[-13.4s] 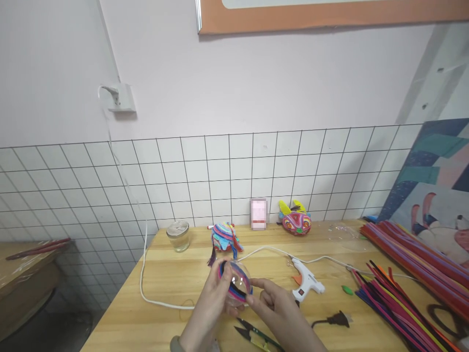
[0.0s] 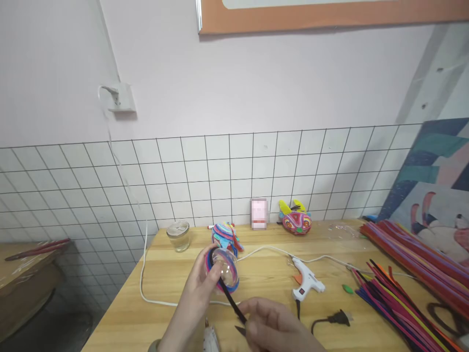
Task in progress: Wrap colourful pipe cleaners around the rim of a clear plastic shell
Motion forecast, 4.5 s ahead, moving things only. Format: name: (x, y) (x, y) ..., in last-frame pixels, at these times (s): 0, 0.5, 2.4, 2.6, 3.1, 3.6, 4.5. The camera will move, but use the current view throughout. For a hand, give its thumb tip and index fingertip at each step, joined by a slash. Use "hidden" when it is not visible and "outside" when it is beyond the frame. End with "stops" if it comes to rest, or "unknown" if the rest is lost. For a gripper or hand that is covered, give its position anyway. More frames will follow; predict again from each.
clear plastic shell with colourful rim: (223, 271) (227, 277) (234, 287) (234, 286) (237, 292) (240, 286) (243, 289)
black pipe cleaner: (230, 298) (229, 291) (232, 292) (232, 292) (231, 295) (241, 283) (241, 289)

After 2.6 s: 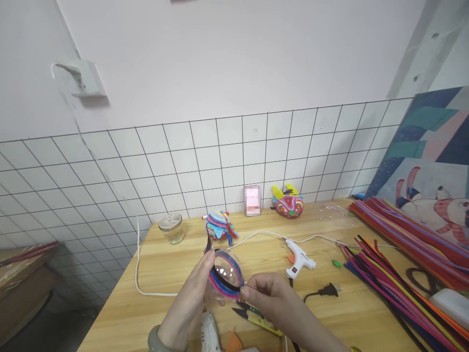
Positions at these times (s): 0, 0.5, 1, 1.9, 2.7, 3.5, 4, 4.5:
clear plastic shell with colourful rim: (226, 275) (229, 279) (232, 274) (235, 276) (237, 276) (235, 271) (235, 267) (233, 265)
black pipe cleaner: (224, 281) (224, 283) (233, 271) (233, 276) (234, 285) (229, 272) (234, 265) (229, 260)
left hand: (217, 250)/(231, 264) (212, 248)/(240, 269) (228, 257)/(225, 244) (223, 258)/(236, 263) (229, 269)/(233, 245) (248, 292)/(207, 235) (253, 284)/(210, 235) (232, 260)/(209, 235)
right hand: (237, 286)/(250, 306) (239, 298)/(232, 264) (239, 282)/(234, 264) (239, 283)/(231, 267) (246, 295)/(237, 253) (244, 290)/(237, 252) (240, 279)/(234, 254) (237, 278)/(230, 264)

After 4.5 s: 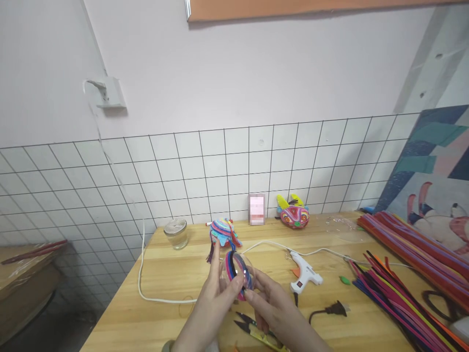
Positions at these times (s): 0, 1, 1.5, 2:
left hand: (237, 268)/(214, 241) (239, 272)/(214, 244) (225, 265)/(219, 246) unknown
right hand: (241, 287)/(234, 272) (242, 288)/(231, 270) (242, 287)/(235, 282) (240, 288)/(235, 285)

